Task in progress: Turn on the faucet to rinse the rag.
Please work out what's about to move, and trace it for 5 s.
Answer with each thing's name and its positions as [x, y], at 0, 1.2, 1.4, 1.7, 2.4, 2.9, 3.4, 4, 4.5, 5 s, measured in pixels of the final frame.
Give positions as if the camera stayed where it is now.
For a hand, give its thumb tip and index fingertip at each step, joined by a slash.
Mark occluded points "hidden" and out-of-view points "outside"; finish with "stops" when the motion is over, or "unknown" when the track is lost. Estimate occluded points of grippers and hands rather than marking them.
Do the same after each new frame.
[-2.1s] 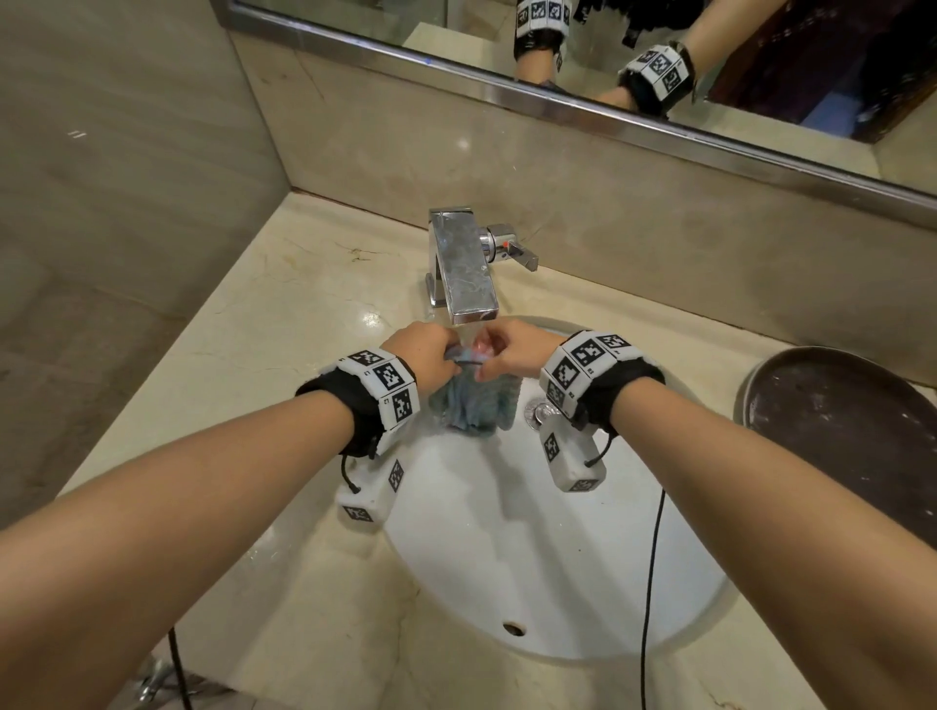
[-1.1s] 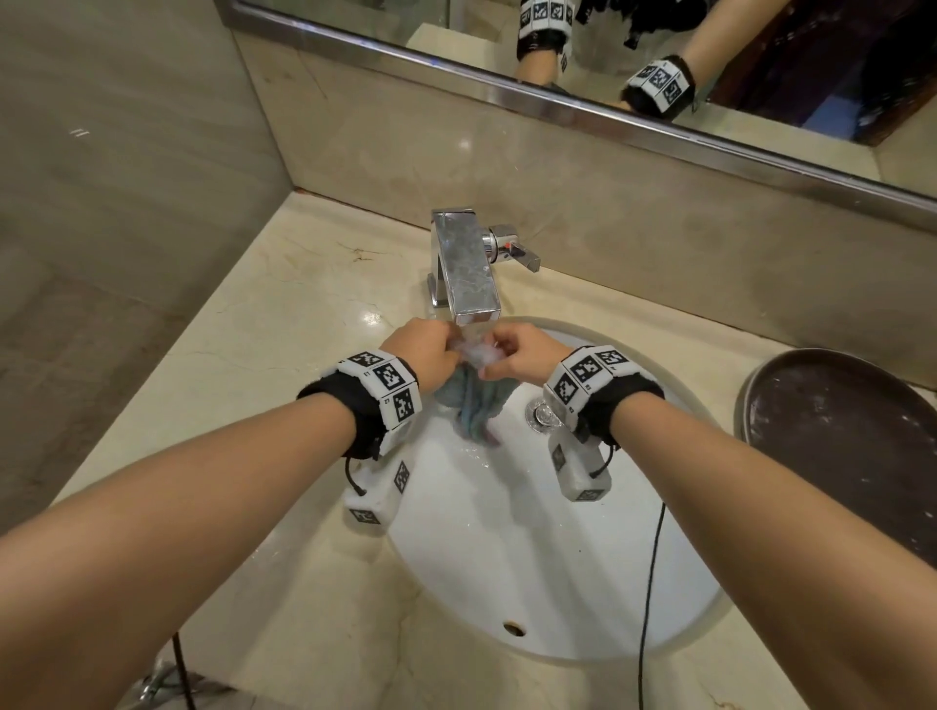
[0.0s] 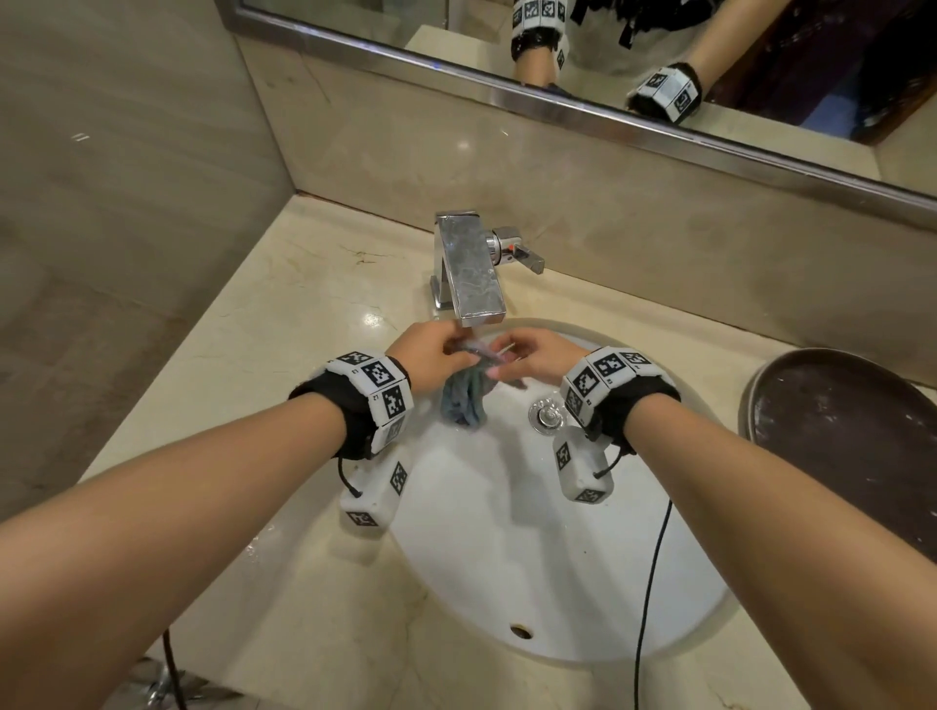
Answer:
blue and pink striped rag: [467, 389] [481, 385] [483, 384] [492, 384] [478, 386] [498, 378] [479, 399] [473, 381] [464, 401] [476, 382]
left hand: [477, 355]/[475, 336] [472, 344]/[473, 337] [476, 366]/[467, 349] [470, 391]/[457, 369] [467, 348]/[447, 349] [457, 367]/[458, 367] [493, 367]/[486, 356] [451, 357]/[472, 360] [458, 354]/[474, 353] [449, 358]/[454, 354]
right hand: [487, 374]/[488, 358] [494, 369]/[491, 366] [494, 352]/[483, 340] [484, 356]/[472, 336] [506, 354]/[499, 356] [508, 361]/[501, 340] [500, 375]/[474, 351] [494, 381]/[486, 361] [483, 382]/[479, 386] [518, 342]/[514, 350]

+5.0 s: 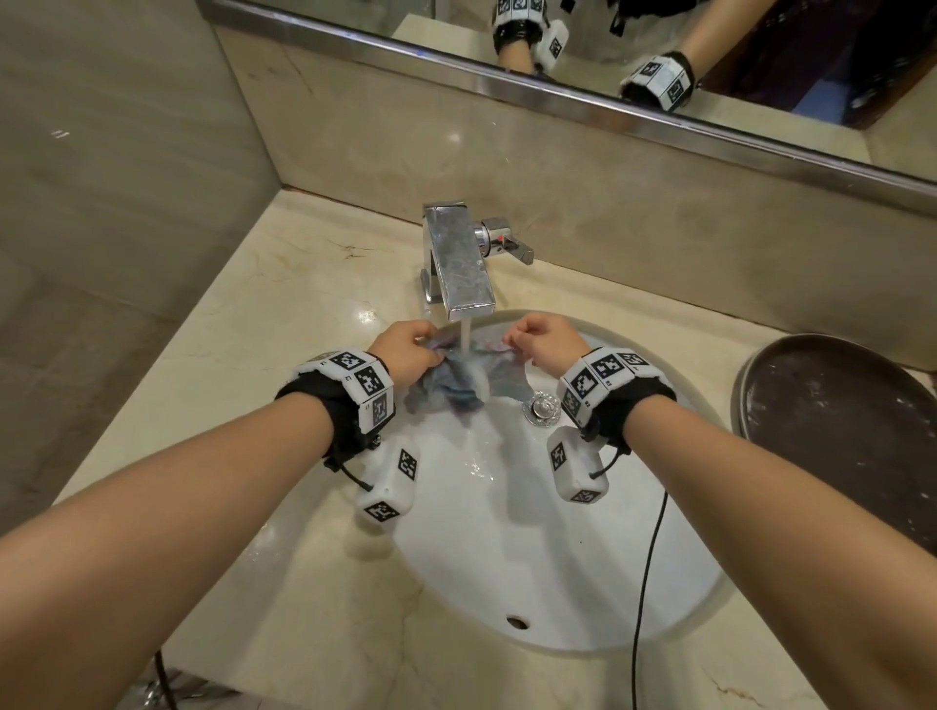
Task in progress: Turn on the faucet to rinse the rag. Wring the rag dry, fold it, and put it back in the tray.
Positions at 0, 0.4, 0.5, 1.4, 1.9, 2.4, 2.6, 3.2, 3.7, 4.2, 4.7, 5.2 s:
blue and pink striped rag: [468, 375] [457, 387] [456, 386] [512, 342] [565, 285] [594, 260] [592, 274] [583, 309] [568, 345] [569, 299] [569, 307] [573, 285]
left hand: [441, 352]/[446, 347] [450, 359]/[456, 344] [450, 360]/[459, 347] [487, 304]/[512, 304] [541, 300]/[520, 240] [598, 315]/[610, 289] [585, 312]/[612, 284] [584, 344]/[573, 350] [558, 361]/[544, 357] [588, 351]/[570, 339] [551, 330]/[531, 325] [566, 307]/[556, 294]
right hand: [510, 334]/[505, 342] [539, 273]/[527, 259] [545, 283]/[524, 262] [514, 380]/[507, 360] [580, 258]/[568, 226] [637, 237]/[623, 200] [609, 324]/[614, 222] [589, 302]/[583, 280] [570, 352]/[574, 347] [580, 344]/[579, 245] [570, 315]/[589, 306] [568, 320]/[578, 262]

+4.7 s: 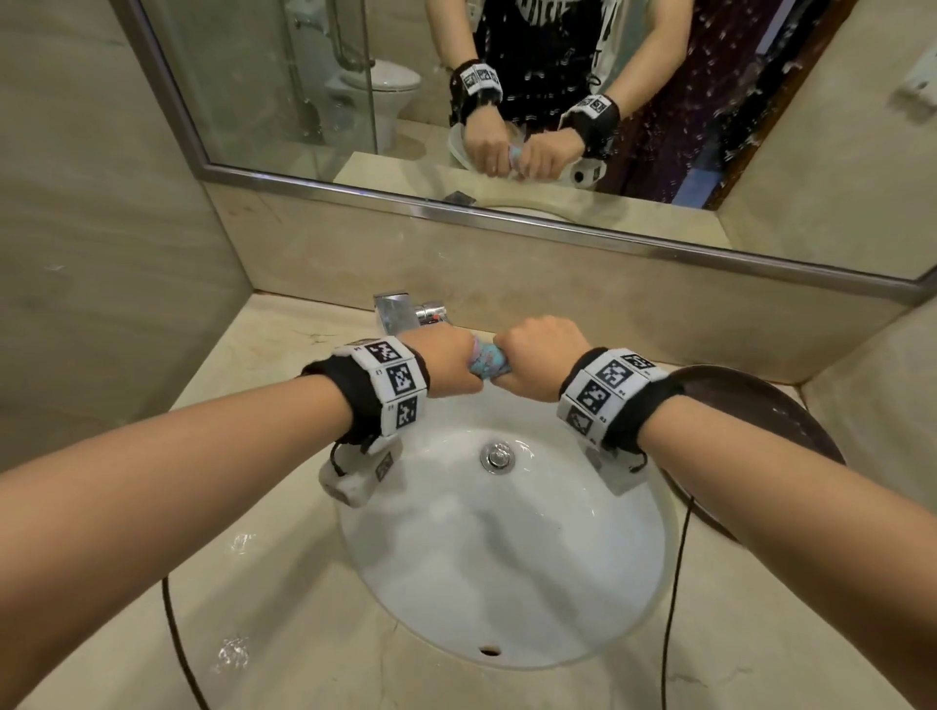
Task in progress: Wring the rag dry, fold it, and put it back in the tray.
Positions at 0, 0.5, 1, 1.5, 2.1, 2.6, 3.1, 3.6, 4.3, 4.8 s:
blue and pink striped rag: [488, 359] [490, 343] [495, 353] [490, 358] [497, 346] [504, 357] [480, 368] [479, 362] [360, 405] [168, 444]
left hand: [476, 377]/[459, 375] [486, 359]/[478, 351] [502, 379]/[495, 386] [459, 346]/[451, 353] [487, 356]/[484, 336] [513, 379]/[494, 375] [458, 344]/[454, 342] [465, 364]/[466, 340] [351, 392]/[337, 418] [170, 428]/[140, 381]
right hand: [489, 364]/[505, 357] [492, 370]/[494, 326] [504, 368]/[504, 347] [486, 365]/[501, 380] [497, 349]/[511, 314] [510, 368]/[515, 349] [477, 393]/[491, 399] [467, 388]/[481, 386] [359, 375]/[361, 386] [166, 351]/[162, 393]

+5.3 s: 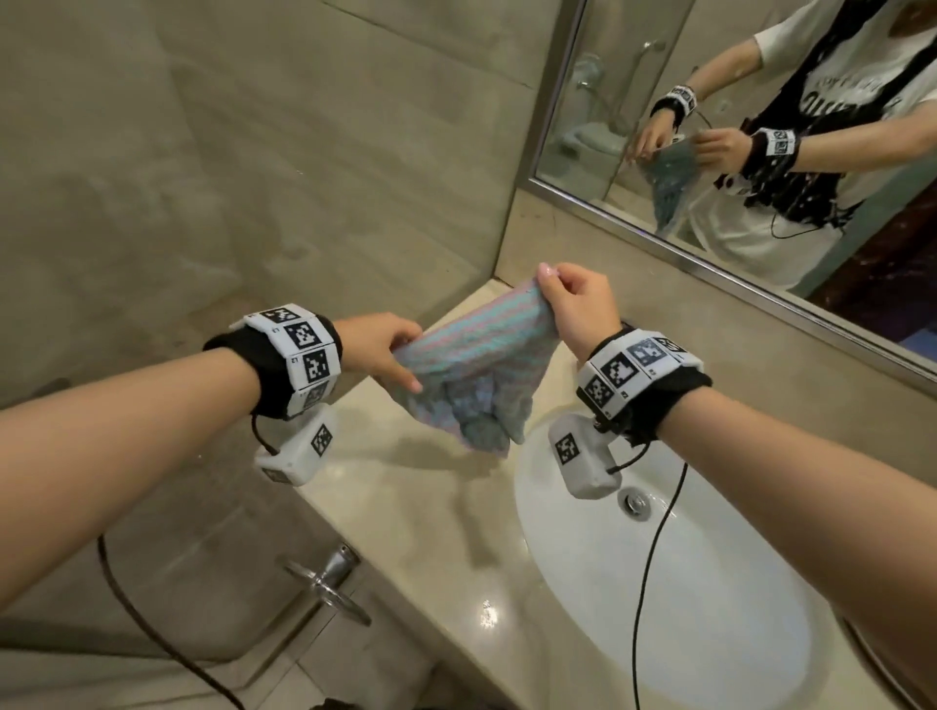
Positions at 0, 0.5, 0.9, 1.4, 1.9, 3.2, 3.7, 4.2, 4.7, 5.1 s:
blue and pink striped rag: [476, 366] [462, 339] [443, 323] [433, 416] [437, 448] [438, 440] [451, 436] [404, 433] stops
left hand: [418, 388]/[415, 369] [399, 300]/[387, 287] [386, 279]/[363, 269] [364, 428]/[354, 436] [368, 430]/[366, 431] [414, 473]/[408, 412] [455, 454]/[460, 429] [389, 405]/[400, 413] [364, 443]/[366, 426] [382, 449]/[399, 419]
right hand: [538, 264]/[551, 295] [542, 276]/[535, 304] [538, 249]/[535, 280] [515, 391]/[513, 414] [519, 427]/[522, 451] [465, 450]/[476, 404] [502, 464]/[524, 461] [409, 428]/[412, 411] [421, 421]/[420, 419] [427, 430]/[449, 427]

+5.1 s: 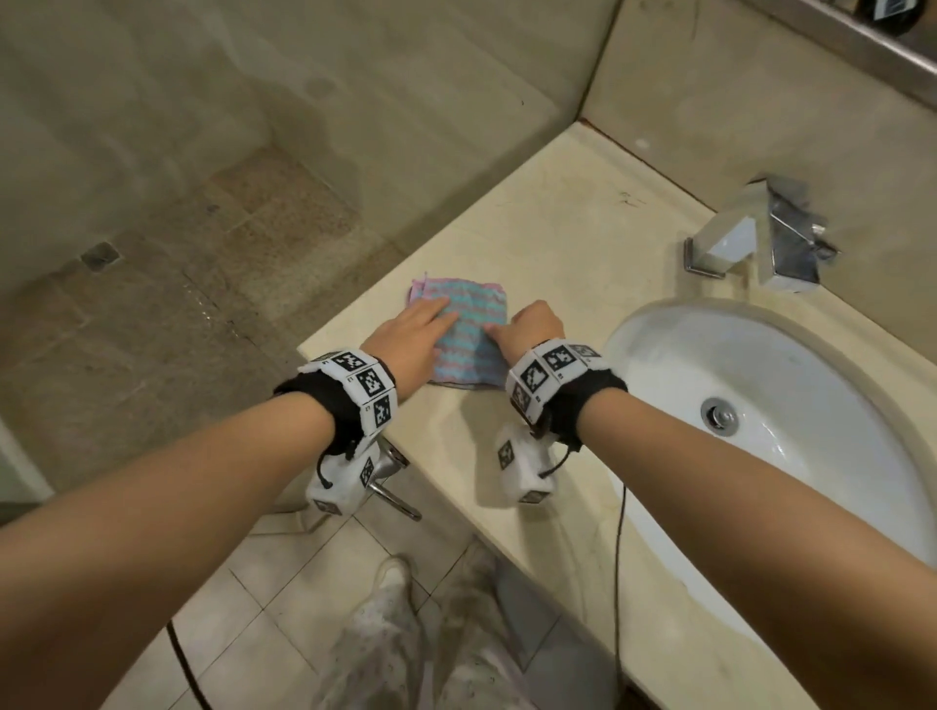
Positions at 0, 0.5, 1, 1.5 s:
blue and pink striped rag: [463, 331] [481, 287] [768, 311] outside
left hand: [433, 344]/[454, 308] [435, 288]/[432, 256] [727, 233]/[764, 276] outside
right hand: [489, 324]/[514, 322] [477, 260]/[493, 255] [813, 270]/[869, 255] outside

